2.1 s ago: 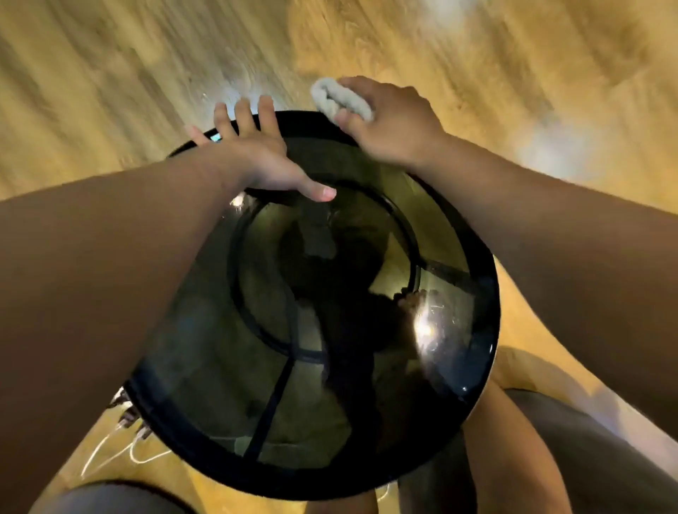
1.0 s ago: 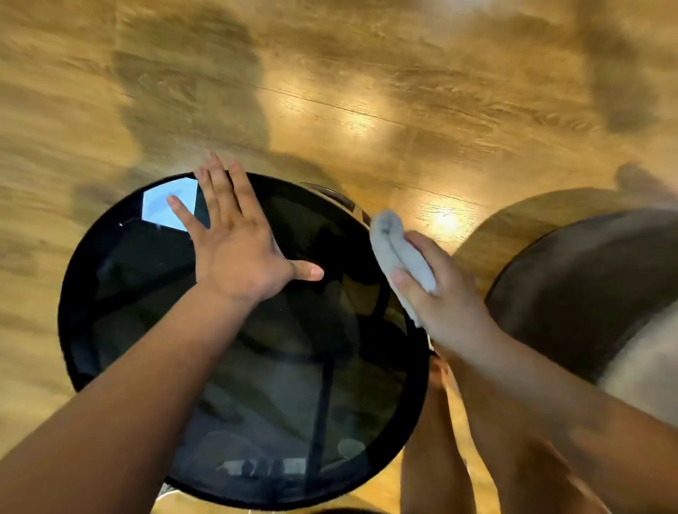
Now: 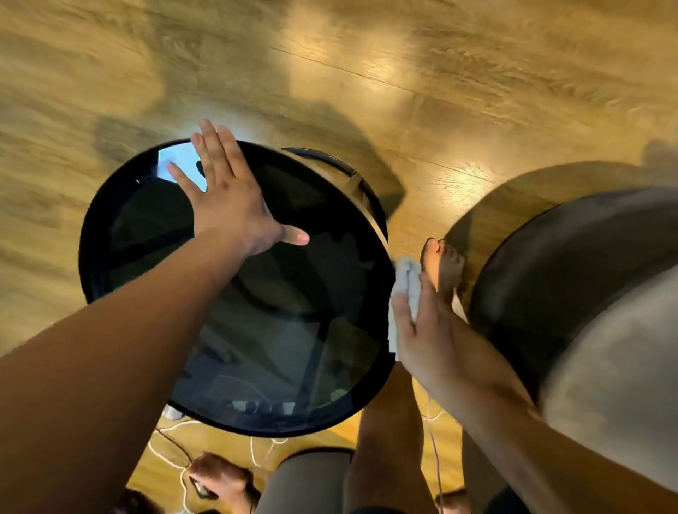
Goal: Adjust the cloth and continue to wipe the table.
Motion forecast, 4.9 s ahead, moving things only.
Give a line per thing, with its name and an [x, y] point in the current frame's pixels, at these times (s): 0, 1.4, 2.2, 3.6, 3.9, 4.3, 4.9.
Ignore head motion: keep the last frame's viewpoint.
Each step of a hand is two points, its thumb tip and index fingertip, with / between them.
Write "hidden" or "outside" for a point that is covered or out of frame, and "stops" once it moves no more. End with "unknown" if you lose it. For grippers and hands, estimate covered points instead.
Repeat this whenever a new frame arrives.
light grey cleaning cloth: [405, 300] [389, 379] [137, 427] [353, 415] [185, 407] [205, 423] [84, 253]
left hand: [309, 238]/[220, 129] [304, 236]/[237, 161] [226, 465]/[236, 443] [262, 478]/[268, 435] [241, 460]/[253, 446] [248, 453]/[271, 445] [158, 396]/[166, 385]
right hand: [395, 295]/[408, 267] [393, 374]/[407, 364] [140, 437]/[135, 422] [359, 424]/[359, 402] [182, 420]/[173, 390] [249, 445]/[248, 424] [72, 270]/[94, 232]

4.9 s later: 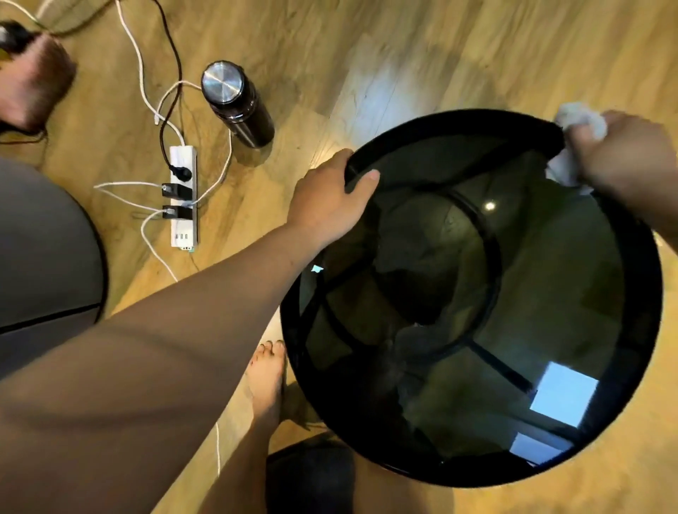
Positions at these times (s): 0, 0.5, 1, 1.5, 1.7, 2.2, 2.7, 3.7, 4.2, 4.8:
light grey cleaning cloth: [574, 140] [388, 126] [658, 268] [585, 414] [497, 296] [443, 247] [337, 388] [474, 393] [564, 220] [474, 311]
left hand: [371, 171]/[357, 163] [350, 147]/[359, 161] [352, 150]/[343, 166] [276, 348]/[273, 343] [293, 269]/[288, 245] [289, 243]/[299, 225] [289, 243]/[294, 225] [379, 287]/[386, 259] [305, 275]/[291, 234] [368, 307]/[366, 275]
right hand: [574, 130]/[582, 152] [391, 139]/[383, 111] [665, 278]/[666, 285] [601, 430]/[612, 398] [499, 313]/[513, 274] [435, 292]/[433, 272] [347, 415]/[330, 382] [455, 429]/[457, 393] [529, 247]/[542, 220] [487, 309]/[492, 286]

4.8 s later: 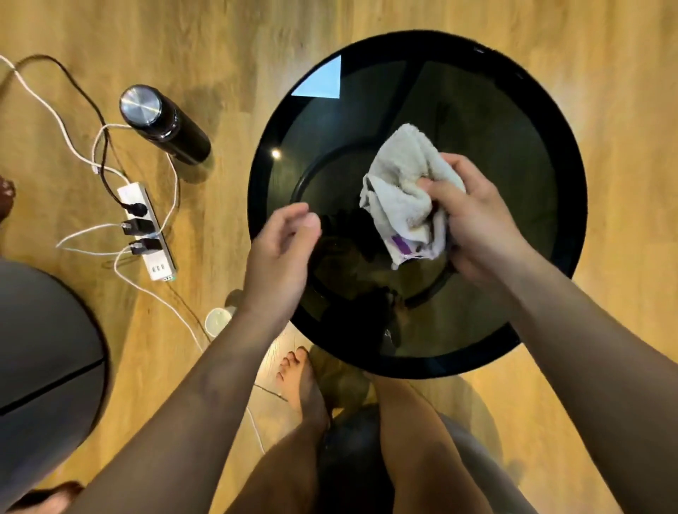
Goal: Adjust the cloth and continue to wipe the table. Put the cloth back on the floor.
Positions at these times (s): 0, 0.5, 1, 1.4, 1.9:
light grey cleaning cloth: [408, 193] [562, 268] outside [568, 364] [533, 331]
left hand: [319, 221]/[314, 203] [532, 264]/[518, 226] outside [578, 350]/[573, 338] [541, 310]/[520, 299]
right hand: [416, 185]/[415, 166] [612, 292]/[608, 270] outside/[665, 356] [585, 364]/[587, 361] [539, 351]/[538, 362]

